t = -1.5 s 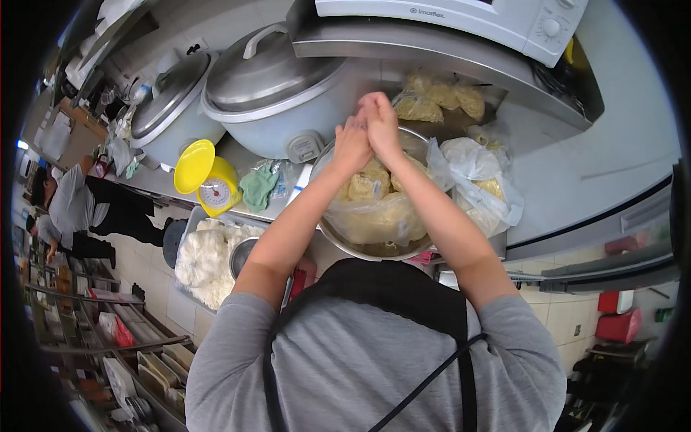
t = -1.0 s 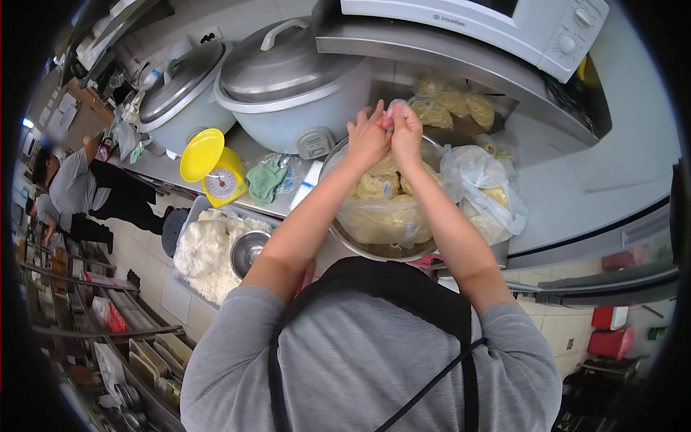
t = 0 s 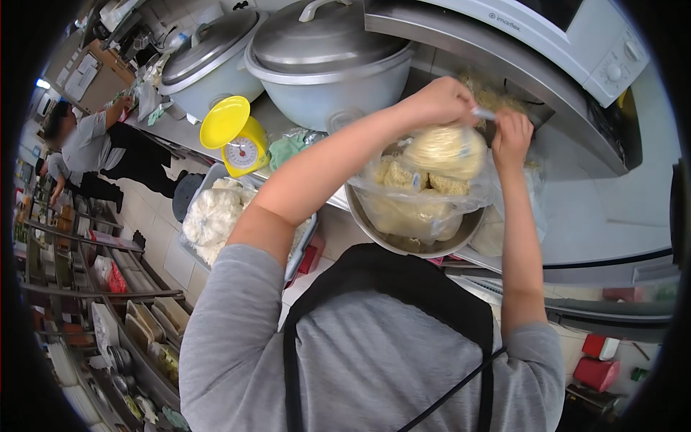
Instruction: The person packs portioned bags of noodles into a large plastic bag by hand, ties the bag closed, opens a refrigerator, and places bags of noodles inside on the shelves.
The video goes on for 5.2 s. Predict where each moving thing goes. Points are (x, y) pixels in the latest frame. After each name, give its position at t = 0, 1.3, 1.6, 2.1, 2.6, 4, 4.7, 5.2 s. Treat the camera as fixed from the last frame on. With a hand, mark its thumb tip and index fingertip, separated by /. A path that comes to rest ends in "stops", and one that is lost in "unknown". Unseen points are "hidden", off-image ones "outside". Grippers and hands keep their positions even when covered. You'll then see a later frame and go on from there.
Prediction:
small clear bag of yellow noodles: (447, 152) (422, 173) (420, 170) (434, 145) (409, 178) (409, 178) (409, 178) hidden
small clear bag of yellow noodles: (494, 104) (494, 104) (494, 104) (494, 104) (494, 104) (447, 164) (452, 156) (423, 135)
left hand: (467, 121)/(471, 116) (422, 155)/(423, 146) (418, 143)/(415, 139) (385, 140)/(385, 123) (395, 124)/(399, 118) (453, 145)/(462, 114) (434, 154)/(415, 93) (389, 111)/(413, 104)
right hand: (495, 121)/(495, 117) (428, 158)/(430, 150) (429, 149)/(432, 143) (449, 122)/(447, 121) (406, 155)/(404, 149) (482, 124)/(490, 130) (453, 120)/(457, 116) (409, 167)/(434, 127)

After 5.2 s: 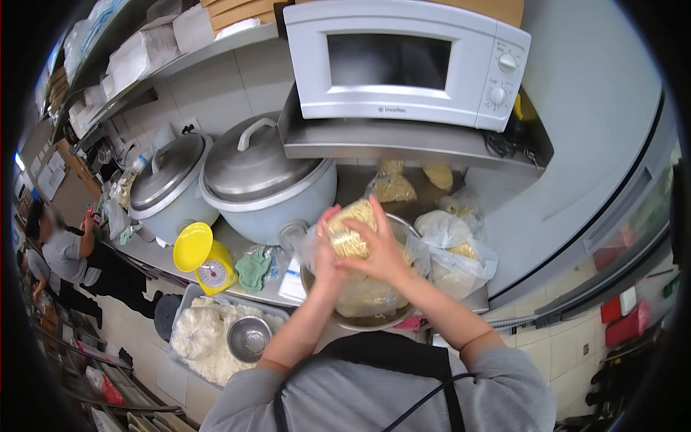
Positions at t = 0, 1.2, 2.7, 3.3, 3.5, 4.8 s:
small clear bag of yellow noodles: (351, 230) (358, 236) (362, 257) (363, 261) (366, 261) hidden
large clear plastic bag: (367, 283) (367, 283) (367, 283) (367, 283) (367, 283) (377, 259)
left hand: (317, 222)/(334, 210) (365, 225)/(363, 203) (364, 241)/(360, 234) (362, 237)/(360, 234) (365, 236)/(361, 234) (393, 265)/(396, 253)
right hand: (340, 261)/(350, 225) (374, 203)/(367, 217) (370, 229)/(373, 232) (369, 241)/(370, 235) (377, 238)/(377, 232) (406, 145)/(408, 141)

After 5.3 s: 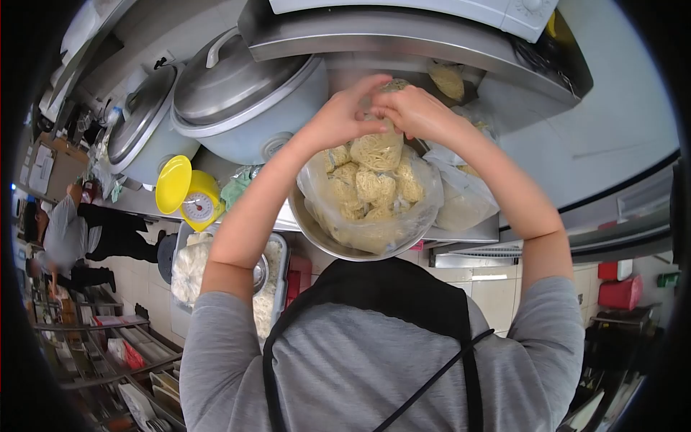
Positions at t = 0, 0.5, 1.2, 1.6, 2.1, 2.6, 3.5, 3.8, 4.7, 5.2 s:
small clear bag of yellow noodles: (377, 146) (365, 154) (334, 162) (360, 171) (364, 134) (352, 152) (361, 158) (355, 186) (360, 187) (369, 186)
left hand: (384, 127)/(390, 78) (335, 139)/(334, 133) (297, 143)/(314, 127) (335, 137)/(342, 135) (369, 133)/(368, 107) (357, 129)/(358, 110) (354, 145)/(349, 138) (352, 171)/(347, 163) (344, 169)/(340, 164) (314, 229)/(315, 223)
right hand: (376, 118)/(383, 119) (402, 147)/(416, 128) (329, 177)/(343, 154) (346, 176)/(361, 156) (372, 101)/(362, 111) (367, 136)/(365, 129) (363, 132)/(367, 144) (368, 156)/(369, 161) (380, 164)/(369, 160) (341, 209)/(339, 205)

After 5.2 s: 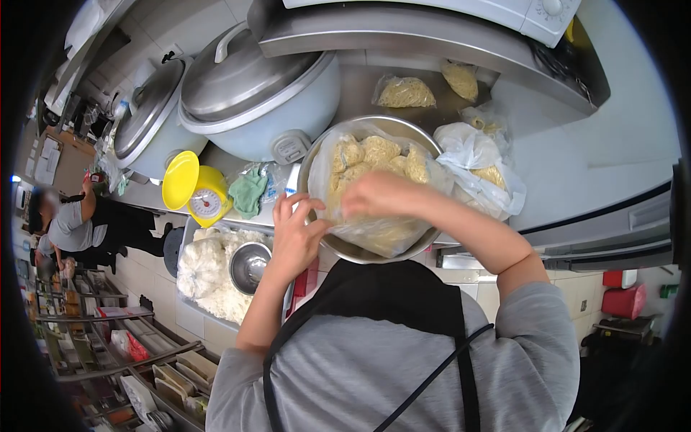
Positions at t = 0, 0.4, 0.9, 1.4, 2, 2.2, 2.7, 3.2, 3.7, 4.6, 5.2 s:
small clear bag of yellow noodles: (406, 93) (406, 93) (430, 84) (394, 150) (385, 169) (371, 145) (369, 163) (335, 147) (357, 164) (355, 148) (443, 121)
left hand: (325, 232)/(326, 227) (326, 234)/(324, 218) (324, 190)/(324, 178) (399, 113)/(396, 44) (335, 128)/(327, 122) (323, 113)/(317, 108) (342, 140)/(321, 91) (295, 128)/(303, 110) (332, 114)/(341, 130) (358, 134)/(361, 115) (415, 100)/(415, 98)
right hand: (353, 213)/(351, 208) (374, 90)/(364, 86) (472, 42)/(464, 36) (411, 81)/(410, 89) (427, 104)/(432, 99) (416, 108)/(424, 104) (358, 138)/(364, 128) (326, 168)/(332, 137) (347, 165)/(362, 144) (362, 133)/(361, 134) (394, 117)/(387, 115)

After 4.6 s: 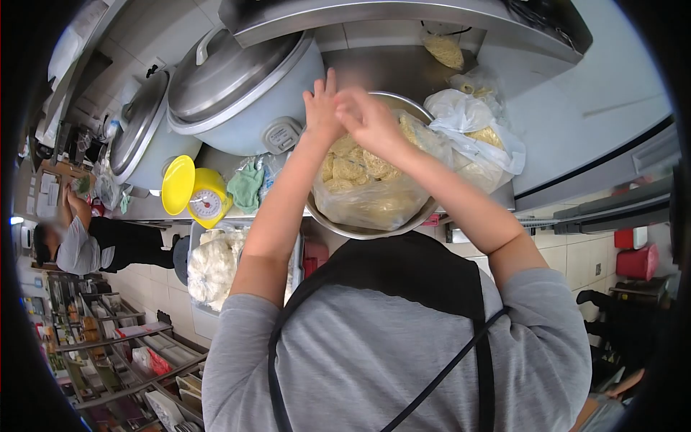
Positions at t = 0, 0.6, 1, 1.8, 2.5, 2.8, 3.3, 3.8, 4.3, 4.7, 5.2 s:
small clear bag of yellow noodles: (341, 121) (425, 80) (368, 131) (358, 169) (339, 149) (323, 158) (328, 152) (315, 160) (315, 160) hidden hidden
small clear bag of yellow noodles: (444, 51) (444, 51) (444, 51) (444, 51) (444, 51) (444, 51) (442, 52) (378, 126) (368, 150) (307, 153) (344, 138)
left hand: (346, 110)/(346, 92) (394, 64)/(394, 63) (355, 112)/(348, 105) (347, 138)/(345, 133) (336, 129)/(338, 125) (318, 147)/(319, 135) (322, 143)/(325, 133) (377, 88)/(379, 57) (340, 137)/(342, 122) (365, 128)/(329, 96) (316, 121)/(333, 112)
right hand: (346, 103)/(344, 106) (377, 86)/(370, 87) (363, 96)/(363, 105) (355, 146)/(356, 139) (340, 99)/(336, 98) (404, 53)/(399, 39) (450, 20)/(451, 13) (373, 75)/(384, 74) (373, 129)/(385, 115) (297, 145)/(298, 135) (336, 142)/(345, 117)

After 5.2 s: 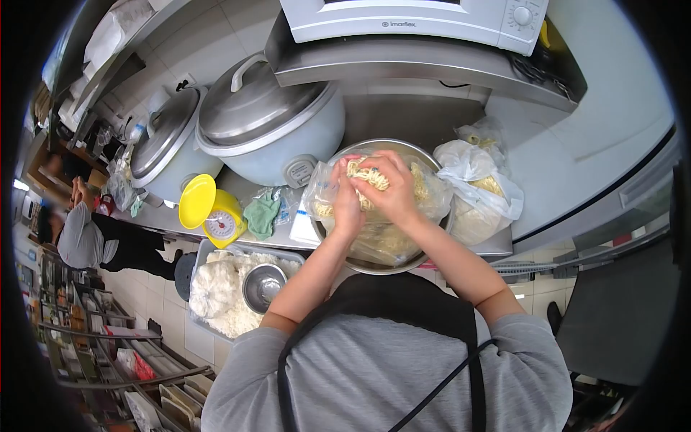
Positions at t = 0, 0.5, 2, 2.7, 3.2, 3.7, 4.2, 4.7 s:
small clear bag of yellow noodles: (365, 180) (375, 161) (378, 167) (375, 208) (370, 209) (373, 214) (375, 209) (377, 205)
left hand: (340, 163)/(354, 156) (383, 149)/(375, 140) (375, 137)/(375, 136) (369, 190)/(366, 183) (359, 180)/(358, 177) (364, 185)/(362, 174) (314, 171)/(309, 170) (332, 164)/(330, 158)
right hand: (356, 184)/(366, 162) (368, 133)/(368, 130) (385, 144)/(385, 147) (382, 180)/(379, 174) (368, 186)/(369, 179) (380, 182)/(377, 180) (364, 170)/(365, 162) (418, 234)/(425, 221)

